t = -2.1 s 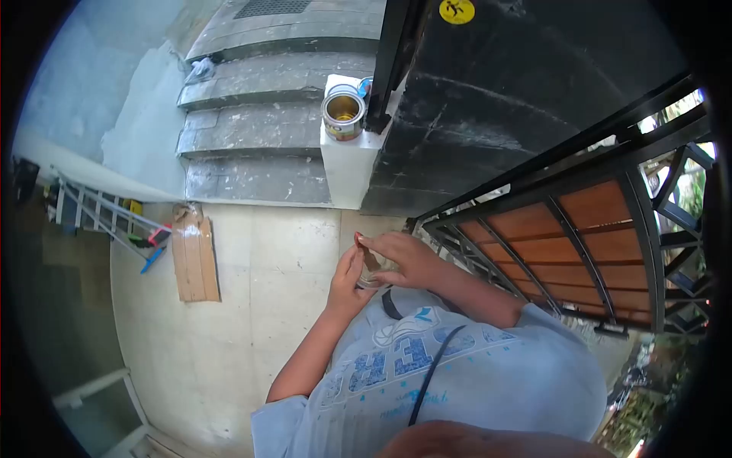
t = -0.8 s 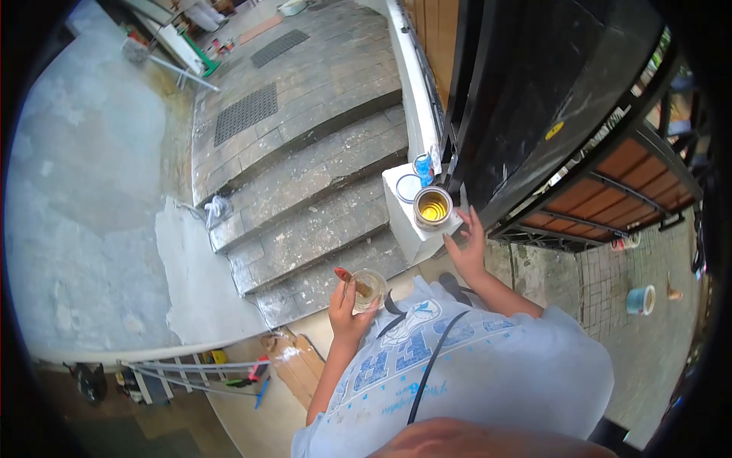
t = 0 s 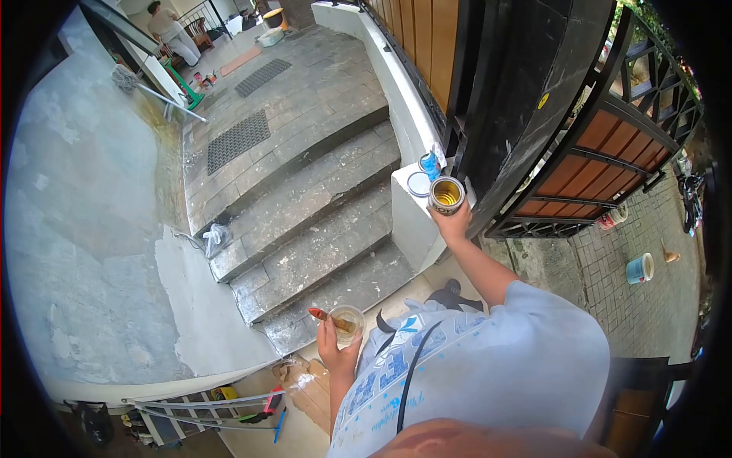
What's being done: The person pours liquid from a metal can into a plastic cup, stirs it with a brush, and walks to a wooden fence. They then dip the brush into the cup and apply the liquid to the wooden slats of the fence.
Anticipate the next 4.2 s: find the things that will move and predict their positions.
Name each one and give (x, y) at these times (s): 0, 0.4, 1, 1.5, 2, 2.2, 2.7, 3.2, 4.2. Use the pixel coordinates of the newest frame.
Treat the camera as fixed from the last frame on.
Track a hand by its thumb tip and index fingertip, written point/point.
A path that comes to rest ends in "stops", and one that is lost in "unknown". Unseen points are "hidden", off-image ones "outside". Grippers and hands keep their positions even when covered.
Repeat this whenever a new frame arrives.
open gold metal can: (447, 197) (448, 197) (447, 204) (450, 203) (453, 202) (453, 200) (453, 203) (391, 226) (342, 230)
clear plastic cup: (344, 325) (338, 316) (351, 178) (342, 60) (222, 154) (240, 181) (276, 247) (318, 235) (312, 252)
paintbrush with red-tipped handle: (332, 319) (326, 310) (335, 164) (313, 50) (205, 132) (226, 171) (265, 237) (310, 222) (310, 232)
left hand: (360, 334)/(328, 316) (354, 324)/(324, 304) (370, 190)/(323, 155) (361, 58)/(286, 21) (250, 170)/(208, 105) (252, 203)/(222, 159) (289, 262)/(262, 227) (327, 255)/(310, 212) (323, 264)/(310, 224)
right hand: (428, 210)/(462, 192) (430, 208)/(461, 194) (429, 215)/(464, 196) (430, 214)/(463, 198) (429, 210)/(459, 200) (429, 208)/(456, 196) (429, 209)/(460, 201) (374, 252)/(401, 198) (347, 249)/(318, 213)

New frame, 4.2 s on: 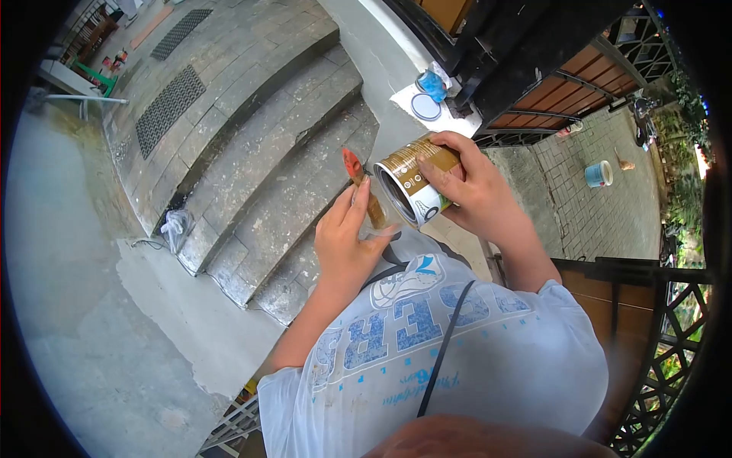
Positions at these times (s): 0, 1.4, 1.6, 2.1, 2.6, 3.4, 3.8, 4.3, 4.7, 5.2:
open gold metal can: (419, 180) (425, 174) (437, 164) (485, 128) (493, 109) (470, 121) (466, 121) stops
clear plastic cup: (377, 218) (387, 210) (391, 201) (429, 160) (448, 135) (428, 157) (441, 150) (441, 164) (442, 176) (442, 249)
paintbrush with red-tipped handle: (365, 190) (373, 178) (377, 174) (413, 139) (433, 115) (412, 145) (427, 139) (428, 155) (428, 167) (426, 243)
left hand: (393, 228)/(368, 180) (401, 221)/(377, 170) (409, 216)/(379, 160) (440, 185)/(419, 128) (453, 159)/(436, 105) (442, 171)/(410, 138) (453, 169)/(426, 131) unknown
right hand: (435, 204)/(410, 165) (442, 191)/(409, 177) (451, 192)/(440, 137) (473, 176)/(501, 103) (483, 138)/(495, 103) (462, 145)/(474, 111) (459, 145)/(471, 113) (463, 151)/(478, 111) (459, 145)/(472, 118) (462, 146)/(476, 121)

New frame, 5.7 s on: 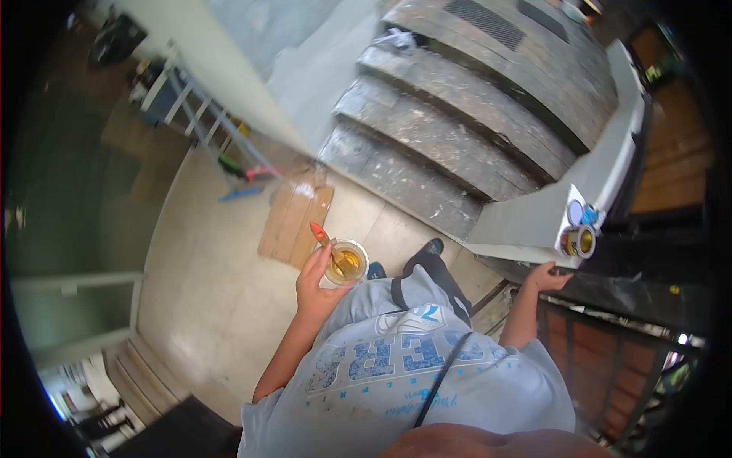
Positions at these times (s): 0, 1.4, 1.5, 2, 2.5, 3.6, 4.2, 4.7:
clear plastic cup: (344, 263) (215, 254) (209, 266) (158, 326) (130, 329) (89, 347) (88, 357) (101, 381)
paintbrush with red-tipped handle: (332, 248) (203, 259) (200, 271) (154, 329) (127, 333) (88, 349) (89, 361) (103, 385)
left hand: (355, 282)/(329, 242) (232, 254)/(198, 255) (226, 264)/(194, 268) (167, 324)/(149, 328) (137, 326)/(123, 329) (92, 344)/(85, 349) (90, 354)/(87, 361) (102, 378)/(101, 385)
right hand: (554, 258)/(571, 272) (357, 165)/(358, 160) (343, 163)/(346, 158) (251, 225)/(251, 216) (261, 237)/(263, 234) (127, 290)/(131, 285) (111, 302)/(112, 300) (104, 342)/(106, 340)

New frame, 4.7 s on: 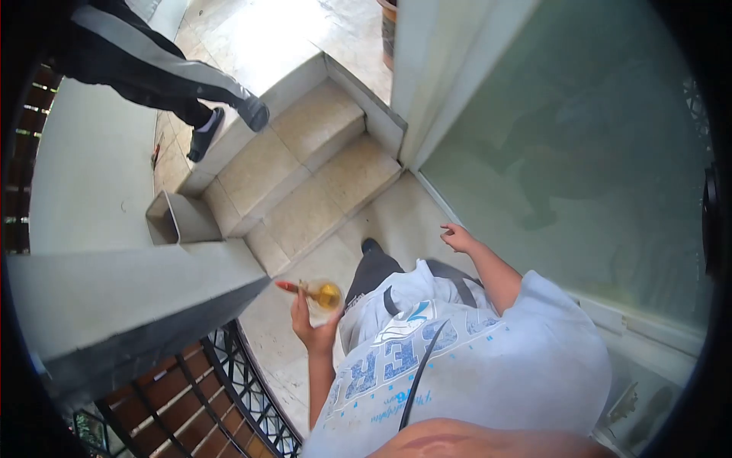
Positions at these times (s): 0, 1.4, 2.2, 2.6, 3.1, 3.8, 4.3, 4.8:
right hand: (439, 236)/(440, 228) outside outside outside outside outside outside outside

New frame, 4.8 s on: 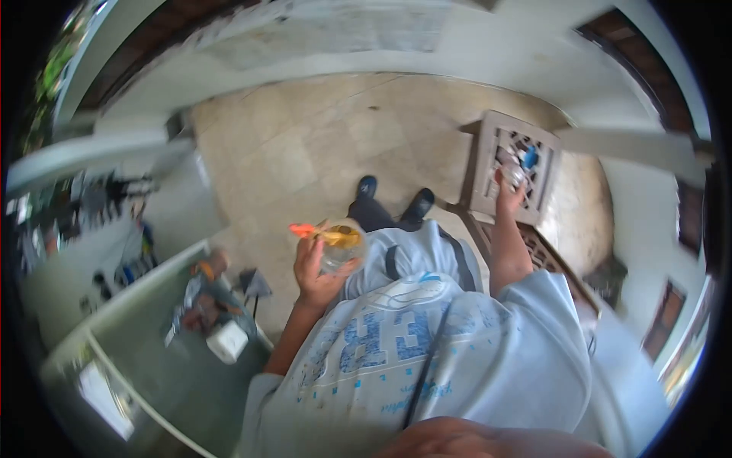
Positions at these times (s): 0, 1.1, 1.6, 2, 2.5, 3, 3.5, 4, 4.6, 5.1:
clear plastic cup: (340, 246) (303, 199) (302, 218) (314, 228) (319, 209) (386, 155) (485, 135) (501, 135) (510, 134) (503, 139)
paintbrush with red-tipped handle: (324, 235) (294, 171) (300, 196) (313, 204) (314, 183) (378, 120) (484, 105) (499, 111) (508, 113) (500, 118)
small clear bottle: (512, 175) (356, 237) (344, 236) (353, 246) (369, 259) (495, 194) (514, 189) (516, 194) (502, 189) (503, 187)
left hand: (360, 263)/(325, 236) (309, 218)/(290, 172) (307, 235)/(294, 197) (313, 243)/(306, 208) (327, 233)/(313, 176) (384, 178)/(387, 121) (465, 153)/(504, 109) (484, 152)/(517, 115) (491, 152)/(527, 114) (485, 156)/(520, 120)
right hand: (498, 173)/(520, 174) (312, 284)/(341, 231) (308, 277)/(348, 243) (313, 284)/(358, 260) (317, 304)/(354, 246) (482, 189)/(508, 190) (510, 184)/(528, 190) (516, 186)/(530, 197) (500, 182)/(516, 189) (500, 181)/(516, 188)

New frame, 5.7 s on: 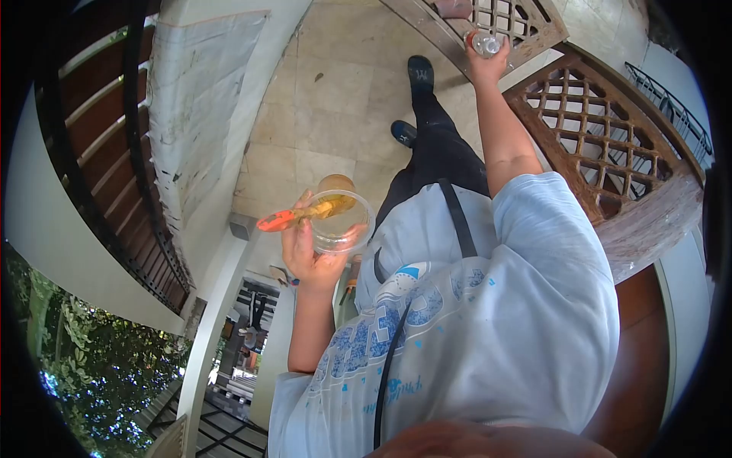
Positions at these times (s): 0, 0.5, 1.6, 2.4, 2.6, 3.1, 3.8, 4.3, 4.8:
clear plastic cup: (337, 215) (322, 261) (333, 363) (247, 351) (247, 351) (262, 347) (241, 340) (266, 330) (266, 328)
paintbrush with red-tipped handle: (303, 213) (285, 257) (319, 366) (243, 353) (241, 352) (257, 353) (237, 340) (264, 329) (264, 327)
left hand: (362, 223)/(306, 216) (352, 264)/(277, 268) (346, 358)/(326, 369) (254, 343)/(244, 360) (252, 344)/(247, 359) (263, 345)/(262, 351) (243, 338)/(244, 343) (265, 327)/(269, 336) (265, 325)/(269, 332)
right hand: (465, 41)/(505, 37) (459, 82)/(481, 79) (316, 374)/(313, 369) (245, 353)/(241, 354) (243, 352)/(239, 352) (256, 352)/(255, 353) (242, 341)/(234, 339) (245, 303)/(241, 302) (248, 265)/(246, 260)

